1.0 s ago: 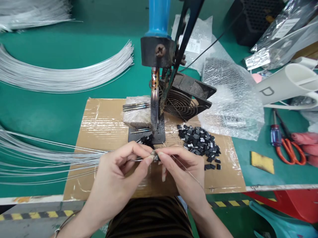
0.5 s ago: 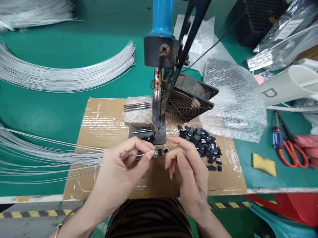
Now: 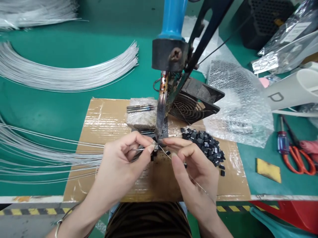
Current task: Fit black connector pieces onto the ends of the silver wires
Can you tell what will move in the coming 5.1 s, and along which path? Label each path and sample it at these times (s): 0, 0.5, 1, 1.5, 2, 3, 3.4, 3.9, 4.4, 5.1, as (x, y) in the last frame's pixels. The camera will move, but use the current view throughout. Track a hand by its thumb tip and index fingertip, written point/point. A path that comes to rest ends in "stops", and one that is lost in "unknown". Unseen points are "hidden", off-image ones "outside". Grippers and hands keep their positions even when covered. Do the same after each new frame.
few silver wires: (67, 140) (70, 135) (70, 134) (69, 134) (65, 134) (64, 135) (62, 135) (62, 135) (59, 135) (63, 135)
small black connector: (158, 145) (159, 140) stops
left hand: (153, 147)/(152, 152) (153, 141)/(151, 144) (153, 139)/(152, 142) (152, 139)/(151, 142) (152, 139)/(152, 142) (152, 140)/(151, 143) (152, 141)/(151, 145) stops
right hand: (174, 156)/(176, 167) (169, 151)/(175, 162) (171, 149)/(175, 159) (170, 150)/(174, 160) (170, 150)/(173, 159) (169, 150)/(172, 160) stops

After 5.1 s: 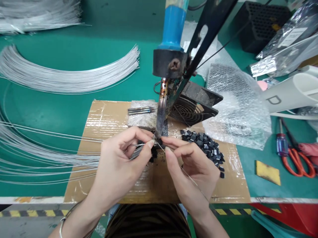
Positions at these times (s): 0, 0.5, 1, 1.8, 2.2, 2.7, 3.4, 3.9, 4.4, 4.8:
thin solder wire: (184, 172) (184, 172) (184, 172) (184, 170) (183, 171) (183, 171) (200, 169) (194, 173) (198, 175) (206, 177)
few silver wires: (67, 137) (65, 137) (65, 137) (63, 137) (61, 137) (60, 137) (51, 142) (44, 160) hidden hidden
few silver wires: hidden hidden hidden hidden hidden hidden hidden hidden (78, 90) (71, 94)
small black connector: (159, 142) (159, 142) (159, 142) (159, 143) (159, 143) (159, 143) (150, 143) hidden hidden hidden
left hand: (152, 144)/(152, 148) (152, 143)/(152, 148) (153, 143)/(154, 148) (153, 145)/(153, 149) (153, 145)/(154, 150) (152, 145)/(153, 149) (140, 149)/(143, 151) (119, 138)/(121, 135) (113, 84)/(111, 85) (96, 81)/(96, 82)
right hand: (168, 150)/(170, 162) (168, 150)/(169, 161) (167, 152)/(169, 161) (166, 151)/(168, 160) (165, 152)/(167, 159) (165, 153)/(167, 159) (186, 147)/(188, 157) (179, 158)/(179, 159) (183, 157)/(186, 155) (190, 157)/(192, 159)

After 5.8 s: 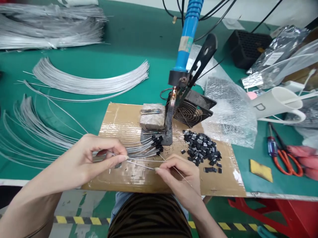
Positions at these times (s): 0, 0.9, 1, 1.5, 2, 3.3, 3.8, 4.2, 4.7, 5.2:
thin solder wire: (181, 175) (185, 172) (184, 173) (183, 169) (193, 159) (187, 161) (188, 160) (188, 159) stops
few silver wires: (84, 132) (80, 145) (85, 141) (101, 128) (104, 128) (99, 134) (100, 131) stops
left hand: (126, 158)/(123, 165) (94, 131)/(91, 135) (117, 144)/(121, 140) (157, 161)/(159, 167) (161, 150)/(157, 157) (160, 152)/(157, 159) (160, 153)/(158, 161) (159, 153)/(158, 159) (158, 151)/(159, 156) (158, 151)/(158, 156)
right hand: (156, 168)/(160, 177) (164, 165)/(166, 173) (162, 166)/(165, 173) (165, 162)/(165, 171) (198, 150)/(173, 152) (167, 154)/(164, 154) (169, 153)/(166, 156) (171, 151)/(167, 154) stops

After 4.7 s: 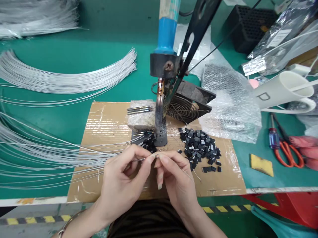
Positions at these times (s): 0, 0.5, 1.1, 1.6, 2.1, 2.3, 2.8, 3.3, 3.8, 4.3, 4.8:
thin solder wire: (184, 165) (183, 165) (183, 168) (183, 170) (182, 165) (182, 165) (184, 165) (212, 172) (203, 170) (197, 167) (189, 169)
few silver wires: (67, 144) (65, 144) (66, 144) (67, 144) (66, 143) (66, 143) (68, 145) (73, 145) (69, 145) (70, 144) (74, 142)
small black connector: hidden hidden hidden hidden hidden hidden hidden hidden (181, 150) (171, 149) (160, 153)
left hand: (149, 157)/(150, 163) (150, 157)/(150, 163) (149, 155)/(149, 159) (150, 156)/(151, 161) (151, 158)/(151, 166) (151, 158)/(151, 164) (152, 158)/(152, 161) (147, 154)/(147, 154) (148, 154)/(148, 156) (148, 152)/(148, 155) (153, 155)/(154, 160)
right hand: (162, 156)/(158, 161) (162, 155)/(158, 162) (158, 155)/(155, 155) (159, 157)/(156, 157) (160, 158)/(159, 164) (162, 157)/(158, 161) (162, 158)/(159, 159) (196, 153)/(190, 151) (183, 151)/(184, 151) (173, 149)/(171, 149) (162, 151)/(158, 149)

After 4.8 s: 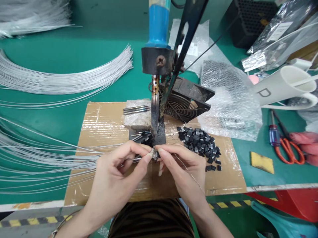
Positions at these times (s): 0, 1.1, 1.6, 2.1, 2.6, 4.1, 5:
thin solder wire: (188, 171) (186, 170) (181, 166) stops
few silver wires: (65, 146) (66, 142) (66, 139) (67, 137) (67, 136) (62, 136) (61, 136)
small black connector: (158, 154) (158, 148) (156, 140) stops
left hand: (151, 156)/(151, 161) (150, 149)/(150, 153) (148, 144)/(149, 147) (149, 141)/(149, 144) stops
right hand: (160, 152)/(155, 150) (180, 152)/(173, 142) (168, 151)/(170, 160) (164, 146)/(170, 155) (165, 146)/(170, 156) (164, 147)/(168, 156) (164, 148)/(168, 156)

